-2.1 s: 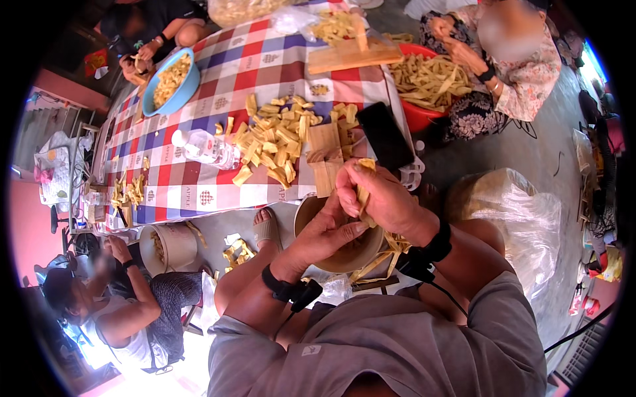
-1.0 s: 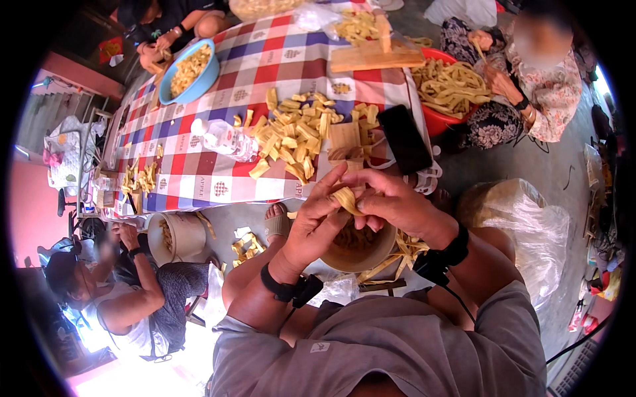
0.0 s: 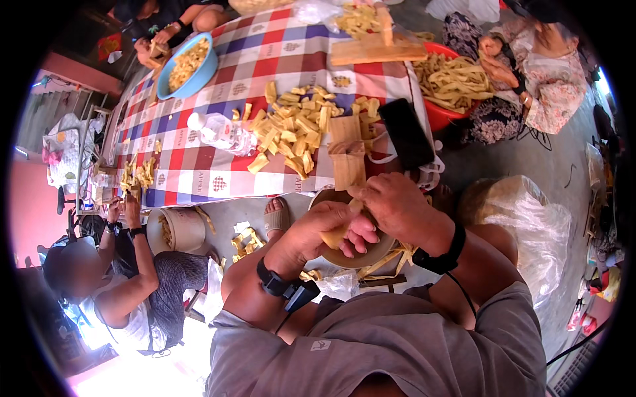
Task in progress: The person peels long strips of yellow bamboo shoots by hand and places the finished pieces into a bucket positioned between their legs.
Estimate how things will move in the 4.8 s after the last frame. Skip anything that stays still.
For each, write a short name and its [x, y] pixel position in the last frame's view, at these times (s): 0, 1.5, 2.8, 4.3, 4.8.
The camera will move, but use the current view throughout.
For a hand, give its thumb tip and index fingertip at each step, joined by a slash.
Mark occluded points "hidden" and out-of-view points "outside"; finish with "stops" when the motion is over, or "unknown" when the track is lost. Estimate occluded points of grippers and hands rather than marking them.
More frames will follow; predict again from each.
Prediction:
long yellow bamboo shoot strip: [343, 222] [354, 199] [353, 188] [349, 199] [366, 188]
left hand: [349, 196]/[367, 230] [355, 213]/[361, 190] [357, 203]/[366, 194] [352, 205]/[349, 191] [352, 205]/[350, 177]
right hand: [368, 208]/[356, 192] [367, 190]/[368, 184] [371, 193]/[363, 172] [362, 204]/[359, 195] [377, 171]/[375, 179]

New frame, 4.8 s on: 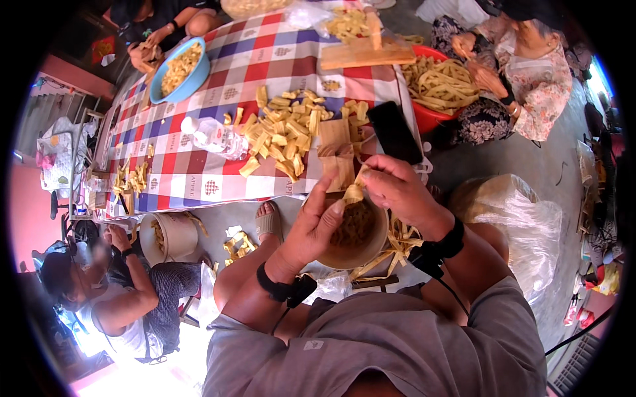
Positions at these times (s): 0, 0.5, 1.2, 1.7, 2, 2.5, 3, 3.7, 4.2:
long yellow bamboo shoot strip: [356, 189] [346, 213] [352, 200] [348, 205] [338, 189] [335, 217] [331, 213] [343, 172] [348, 182]
left hand: [342, 205]/[340, 178] [359, 213]/[367, 209] [333, 193]/[336, 203] [340, 203]/[337, 220] [317, 192]/[324, 205] [340, 194]/[347, 191] [324, 186]/[325, 181] [330, 171]/[328, 169] [324, 170]/[324, 171]
right hand: [366, 172]/[364, 179] [350, 200]/[355, 199] [358, 207]/[347, 187] [351, 214]/[353, 198] [354, 200]/[354, 201] [347, 223]/[354, 216] [345, 222]/[356, 220] [359, 171]/[360, 165] [359, 179]/[361, 172]

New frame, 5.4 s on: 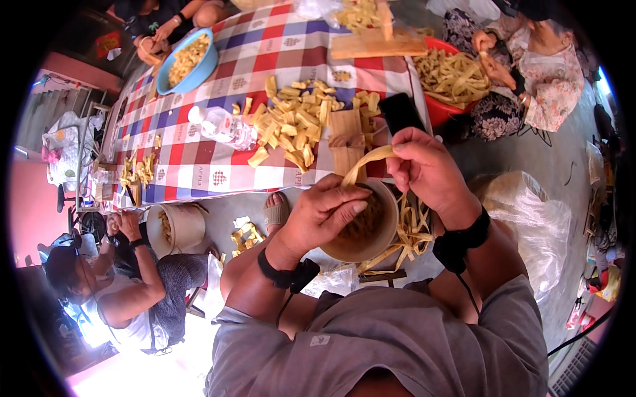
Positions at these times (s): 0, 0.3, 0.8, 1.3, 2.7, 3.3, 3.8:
long yellow bamboo shoot strip: [368, 158] [360, 167] [349, 192] [352, 214] [356, 191] [356, 182] [356, 190]
left hand: [356, 206]/[364, 189] [337, 197]/[353, 179] [346, 199]/[358, 189] [350, 201]/[365, 201] [350, 192]/[358, 188] [356, 198]/[362, 190] [352, 195]/[355, 189]
right hand: [397, 149]/[391, 148] [390, 167]/[380, 163] [360, 199]/[347, 186] [351, 193]/[354, 195] [367, 188]/[363, 180] [371, 187]/[359, 161] [366, 195]/[354, 159]

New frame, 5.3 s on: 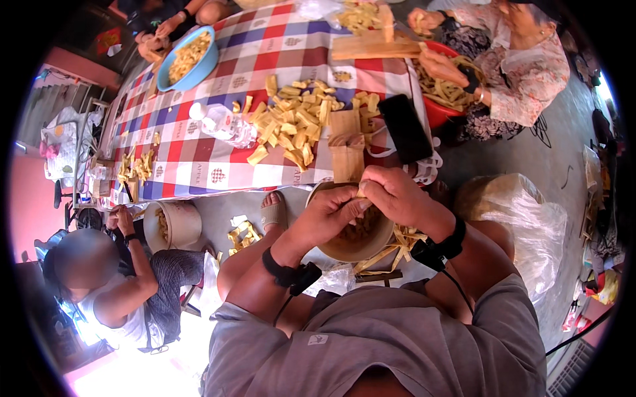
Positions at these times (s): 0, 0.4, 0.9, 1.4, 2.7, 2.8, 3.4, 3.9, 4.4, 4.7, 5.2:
long yellow bamboo shoot strip: [361, 194] [348, 180] [343, 181] [345, 205] [351, 165] [352, 163] [350, 161] [357, 168] [360, 174] [366, 172] [357, 173]
left hand: [366, 204]/[372, 201] [355, 192]/[359, 182] [332, 183]/[339, 175] [345, 188]/[349, 186] [339, 164]/[339, 161] [339, 163]/[339, 160] [336, 161]/[336, 159] [336, 170]/[339, 172] [360, 199]/[358, 175] [356, 196]/[358, 185] [351, 195]/[364, 189]
right hand: [365, 186]/[368, 191] [361, 185]/[370, 180] [358, 191]/[361, 198] [352, 209]/[357, 212] [366, 163]/[367, 158] [367, 161]/[368, 156] [363, 160]/[366, 156] [368, 172]/[369, 162] [368, 164]/[366, 160] [375, 157]/[373, 158] [373, 167]/[370, 166]

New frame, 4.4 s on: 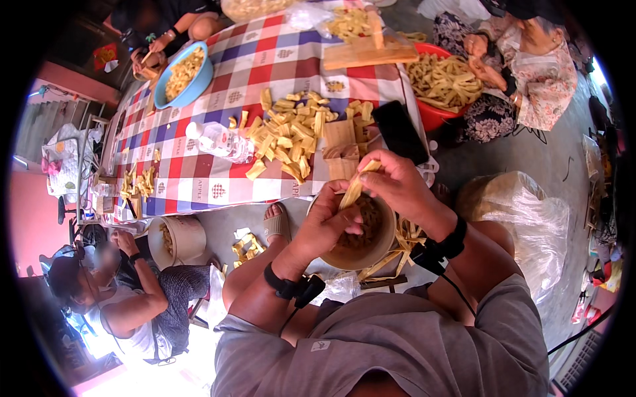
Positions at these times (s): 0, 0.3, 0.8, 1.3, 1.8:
long yellow bamboo shoot strip: [355, 186] [361, 183] [352, 185] [344, 205] [346, 267]
left hand: [356, 211]/[354, 186] [352, 208]/[354, 197] [347, 207]/[360, 201] [329, 196]/[344, 195] [332, 258]/[349, 238]
right hand: [362, 176]/[361, 171] [369, 168]/[368, 169] [367, 179]/[364, 177] [353, 215]/[351, 209] [357, 288]/[354, 280]

